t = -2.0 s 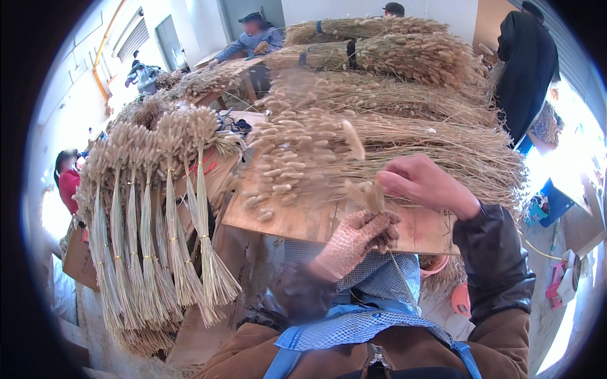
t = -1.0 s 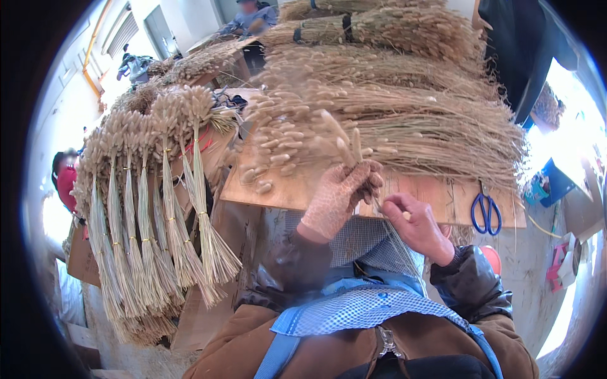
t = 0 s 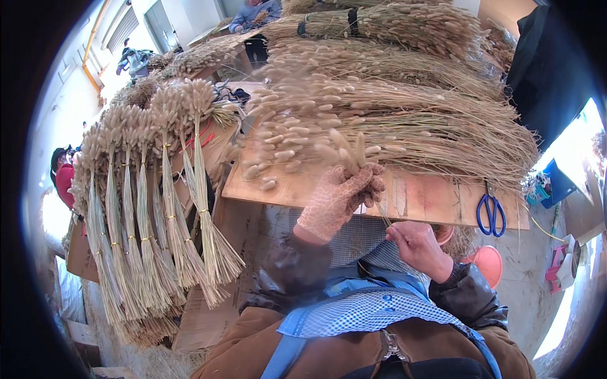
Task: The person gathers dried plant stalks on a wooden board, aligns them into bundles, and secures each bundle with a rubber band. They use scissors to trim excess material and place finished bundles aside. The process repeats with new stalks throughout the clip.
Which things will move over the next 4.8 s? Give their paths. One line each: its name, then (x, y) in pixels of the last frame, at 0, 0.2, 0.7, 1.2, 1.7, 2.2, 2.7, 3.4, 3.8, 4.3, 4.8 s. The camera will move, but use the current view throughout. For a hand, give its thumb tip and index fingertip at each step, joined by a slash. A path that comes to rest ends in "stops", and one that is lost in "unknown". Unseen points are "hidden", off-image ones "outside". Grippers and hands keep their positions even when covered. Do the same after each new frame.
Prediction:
small bunch of dried bunny tail grass: (366, 188) (366, 189) (376, 192) (382, 203) (388, 211) (379, 207) (366, 189) (373, 197) (374, 210) (318, 169) (315, 179)
left hand: (367, 168)/(379, 169) (367, 171)/(378, 171) (385, 179)/(389, 185) (396, 195)/(402, 194) (405, 207)/(408, 198) (389, 197)/(392, 196) (370, 176)/(376, 172) (386, 179)/(396, 179) (391, 184)/(402, 191) (306, 139)/(327, 135) (299, 147)/(311, 144)
right hand: (392, 232)/(393, 237) (389, 234)/(392, 239) (373, 155)/(381, 145) (344, 143)/(378, 145) (341, 184)/(350, 181) (353, 169)/(363, 172) (399, 185)/(397, 178) (391, 229)/(390, 215) (386, 243)/(384, 243) (421, 96)/(422, 95) (429, 122)/(426, 115)

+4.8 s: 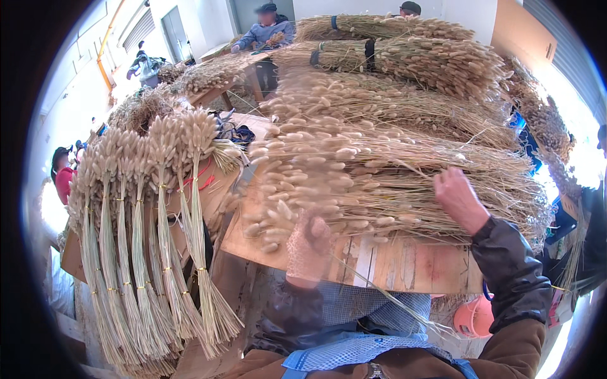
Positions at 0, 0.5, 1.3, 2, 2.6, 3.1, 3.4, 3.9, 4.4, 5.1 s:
small bunch of dried bunny tail grass: (321, 248) (317, 247) (315, 251) (309, 252) (292, 246) (286, 245) (291, 246) (303, 252) (304, 274) (337, 284)
single dried grass stalk: (403, 165) (403, 140) (392, 134) (329, 123) (371, 141) (349, 93) (404, 154) (384, 263) hidden hidden
left hand: (305, 211)/(319, 209) (300, 210)/(316, 208) (303, 215)/(318, 215) (297, 221)/(311, 219) (274, 215)/(291, 215) (267, 219)/(283, 211) (270, 217)/(286, 208) (280, 216)/(300, 204) (256, 223)/(257, 237) (277, 213)/(285, 221)
right hand: (447, 184)/(444, 176) (497, 163)/(493, 154) (451, 146)/(447, 145) (349, 123)/(351, 121) (392, 128)/(392, 130) (365, 106)/(366, 105) (437, 156)/(426, 144) (411, 281)/(407, 263) (411, 313)/(417, 303) (444, 339)/(451, 340)

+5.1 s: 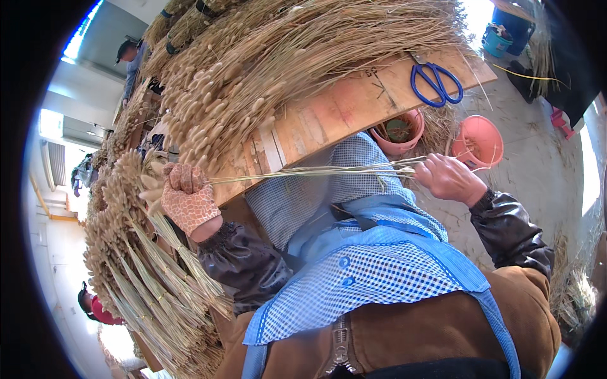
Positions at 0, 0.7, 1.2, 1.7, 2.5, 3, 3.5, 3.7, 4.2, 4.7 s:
small bunch of dried bunny tail grass: (223, 180) (209, 204) (199, 214) (206, 185) (208, 198) (230, 177) (292, 161) (296, 163) (295, 165) (288, 163)
left hand: (166, 167)/(169, 166) (146, 199)/(154, 214) (141, 211)/(151, 225) (157, 187)/(167, 187) (151, 194)/(154, 195) (180, 165)/(197, 161) (249, 138)/(262, 136) (262, 140)/(270, 131) (253, 142)/(275, 139) (247, 129)/(271, 128)
right hand: (421, 178)/(429, 174) (478, 229)/(480, 226) (426, 172)/(426, 169) (302, 174)/(312, 179) (368, 158)/(375, 152) (363, 191)/(359, 185) (390, 209)/(394, 208) (388, 205)/(393, 206) (388, 208)/(393, 207) (394, 202)/(399, 200)

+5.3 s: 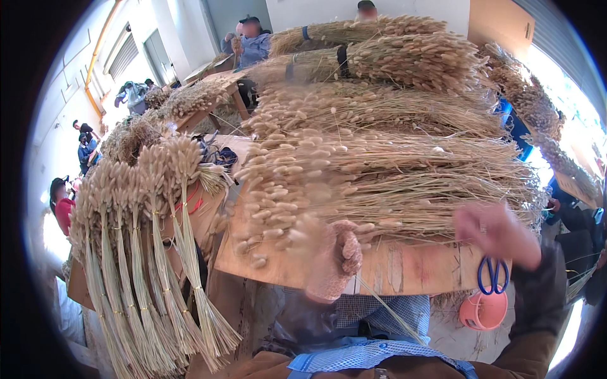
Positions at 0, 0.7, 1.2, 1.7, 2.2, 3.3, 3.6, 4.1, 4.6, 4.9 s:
small bunch of dried bunny tail grass: (347, 267) (335, 259) (335, 262) (333, 261) (320, 265) (331, 272) (338, 275) (346, 263) (335, 268) (337, 263)
single dried grass stalk: hidden hidden hidden (360, 138) (364, 126) hidden hidden hidden (431, 134) (446, 124)
left hand: (328, 228)/(352, 227) (323, 236)/(348, 242) (324, 233)/(347, 238) (325, 230)/(346, 233) (303, 232)/(324, 232) (303, 230)/(322, 228) (314, 231)/(331, 229) (332, 225)/(348, 223) (313, 230)/(330, 229) (318, 230)/(337, 232)
right hand: (462, 231)/(467, 232) (338, 137)/(345, 139) (330, 123)/(337, 125) (369, 144)/(374, 144) (382, 125)/(380, 123) unknown

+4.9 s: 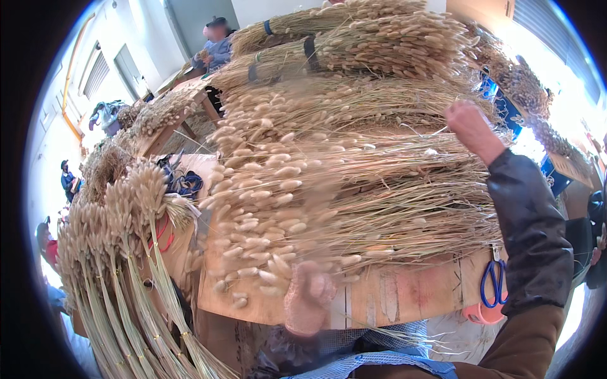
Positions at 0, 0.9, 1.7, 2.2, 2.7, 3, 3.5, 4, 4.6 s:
small bunch of dried bunny tail grass: (322, 301) (310, 300) (304, 318) (306, 320) (316, 310) (329, 338) (321, 334) (320, 331) (286, 325)
single dried grass stalk: (436, 117) (404, 282) (374, 321) hidden hidden hidden hidden hidden hidden
left hand: (297, 266)/(319, 266) (275, 266)/(293, 245) (258, 280)/(277, 263) (265, 282)/(278, 263) (265, 269)/(274, 262) (224, 285)/(240, 262) (227, 287)/(247, 282) (212, 278)/(229, 258) (207, 293)/(207, 292)
right hand: (457, 122)/(453, 117) (498, 305)/(499, 296) (419, 333)/(427, 328) (446, 322)/(452, 318) (481, 350)/(478, 349) (461, 337)/(458, 341) (418, 348)/(424, 341) (431, 352)/(435, 349) (458, 370)/(459, 369)

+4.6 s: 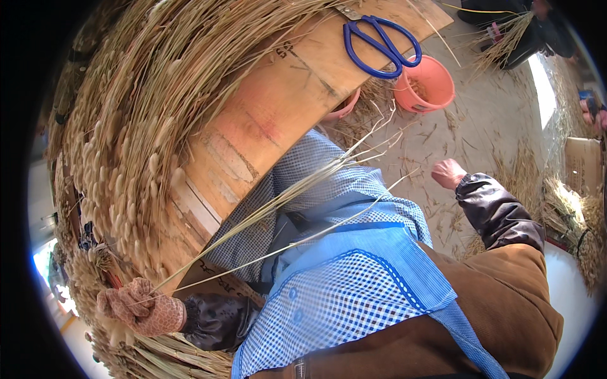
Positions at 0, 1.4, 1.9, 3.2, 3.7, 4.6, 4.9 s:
small bunch of dried bunny tail grass: (185, 267) (181, 269) (185, 279) (187, 283) (166, 300) (162, 269) (175, 246)
left hand: (112, 304)/(108, 305) (122, 318)/(105, 300) (117, 319)/(102, 306) (114, 321)/(117, 322) (123, 315)/(128, 310) (122, 274)/(123, 245) (143, 238)/(134, 217)
right hand: (440, 175)/(441, 174) (453, 160)/(452, 158) (369, 164)/(374, 159) (357, 168)/(373, 165) (337, 170)/(349, 170) (205, 248)/(197, 245) (208, 213)/(205, 214)

